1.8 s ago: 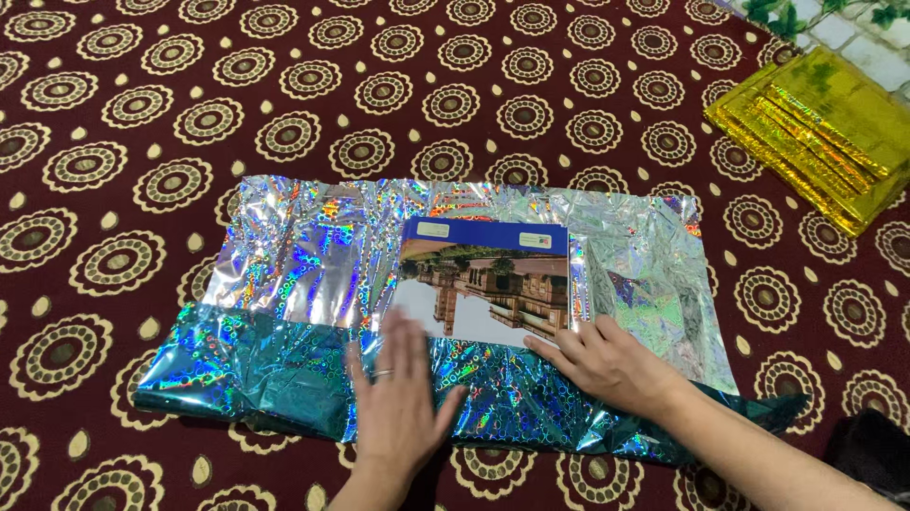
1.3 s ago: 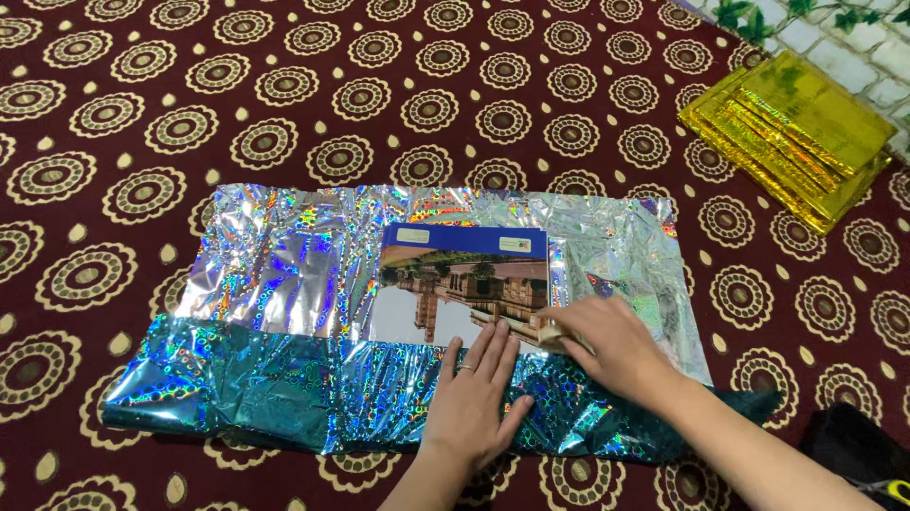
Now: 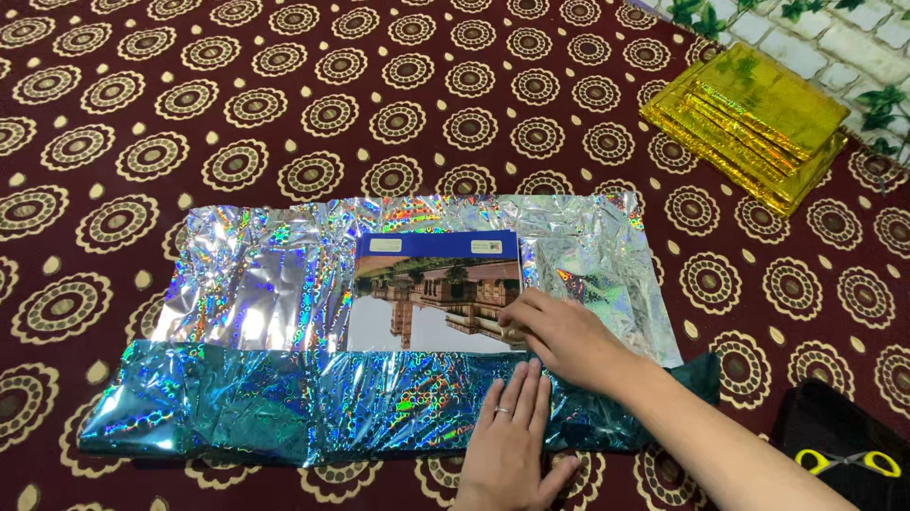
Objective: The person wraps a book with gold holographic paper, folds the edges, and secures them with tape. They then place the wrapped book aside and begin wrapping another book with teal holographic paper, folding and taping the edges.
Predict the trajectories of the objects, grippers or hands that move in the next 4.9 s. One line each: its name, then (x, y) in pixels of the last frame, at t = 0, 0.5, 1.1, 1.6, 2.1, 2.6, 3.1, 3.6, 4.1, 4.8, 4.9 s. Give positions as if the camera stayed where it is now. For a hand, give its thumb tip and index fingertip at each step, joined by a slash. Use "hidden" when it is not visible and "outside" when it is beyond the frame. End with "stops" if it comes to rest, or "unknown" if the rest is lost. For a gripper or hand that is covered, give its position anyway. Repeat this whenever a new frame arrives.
clear tape roll: (516, 332) hidden hidden hidden hidden hidden hidden hidden (541, 348) (524, 346) (535, 343)
teal and silver holographic wrapping paper: (405, 338) (405, 338) (404, 337) (412, 339) (419, 343) (417, 345) (414, 342) (416, 340) (404, 348) (425, 349) (425, 349)
left hand: (577, 461)/(537, 375) (577, 488)/(548, 384) (514, 398)/(455, 366) (531, 416)/(500, 364) (543, 440)/(507, 371) (544, 442)/(504, 371) (540, 440)/(503, 366) (540, 446)/(499, 364) (548, 429)/(513, 352) (532, 360)/(521, 343) (533, 351)/(521, 340)
right hand: (526, 337)/(504, 318) (518, 337)/(502, 323) (512, 346)/(510, 338) (509, 343)/(500, 331) (506, 328)/(497, 314) (538, 362)/(527, 357) (536, 368)/(522, 351) (552, 371)/(519, 351) (560, 360)/(532, 329) (532, 356)/(523, 334) (562, 353)/(549, 329)

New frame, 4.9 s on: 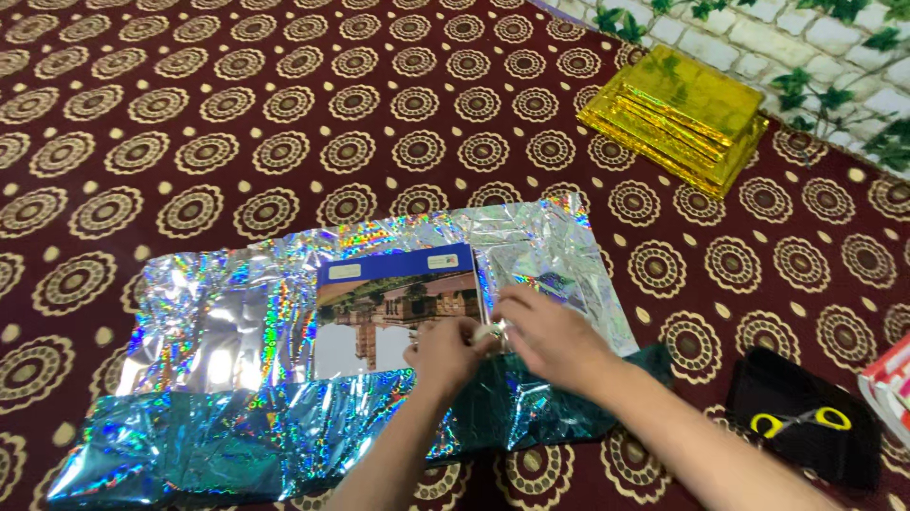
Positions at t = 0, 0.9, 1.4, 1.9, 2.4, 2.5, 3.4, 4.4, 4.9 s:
yellow-handled scissors: (801, 420) (763, 420) (781, 419) (777, 415) (777, 420) (779, 422) (602, 335) (514, 355) (526, 345)
left hand: (493, 343)/(482, 334) (482, 340)/(465, 342) (476, 340)/(468, 340) (480, 349)/(475, 340) (486, 348)/(470, 337) (484, 348)/(470, 336) (490, 349)/(476, 339) (481, 345)/(470, 333) (472, 331)/(460, 322)
right hand: (511, 340)/(496, 319) (767, 412)/(822, 407) (772, 438)/(813, 408) (752, 427)/(820, 426) (761, 435)/(801, 443) (768, 438)/(802, 444) (579, 345)/(572, 339) (511, 370)/(517, 366) (523, 357)/(517, 352)

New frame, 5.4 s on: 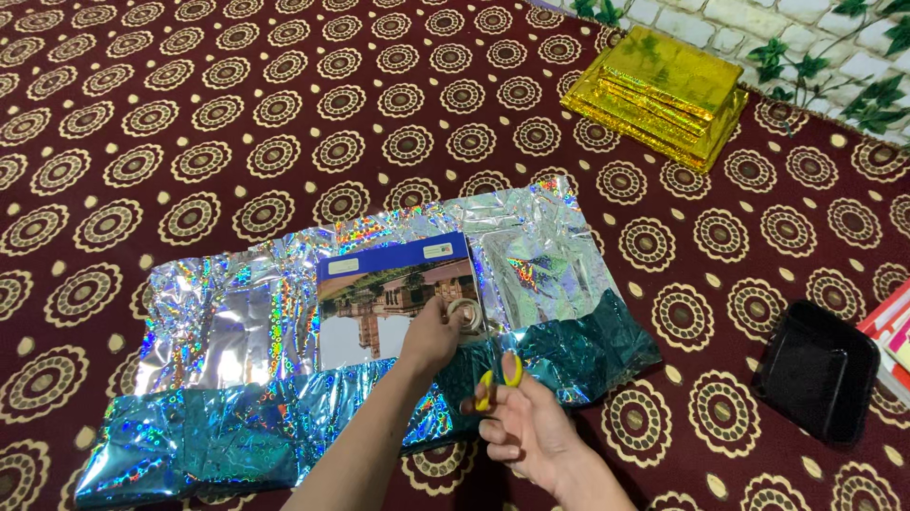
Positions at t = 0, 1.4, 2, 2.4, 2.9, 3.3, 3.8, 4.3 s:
clear tape roll: (464, 315) (462, 312) (462, 311) (464, 309) (475, 344) (503, 347) (504, 320) (553, 270)
yellow-handled scissors: (496, 366) (484, 358) (561, 316) (598, 312) (681, 306) (681, 306) (660, 337) (671, 355)
left hand: (462, 311)/(451, 311) (457, 310)/(450, 312) (456, 310)/(451, 313) (458, 307)/(447, 312) (469, 341)/(459, 344) (497, 341)/(484, 340) (502, 307)/(494, 316) (558, 256)/(552, 278)
right hand: (512, 354)/(485, 397) (495, 354)/(484, 384) (578, 305)/(548, 339) (586, 323)/(583, 325) (669, 324)/(680, 322) (671, 321)/(689, 315) (648, 355)/(696, 342) (649, 292)/(646, 291)

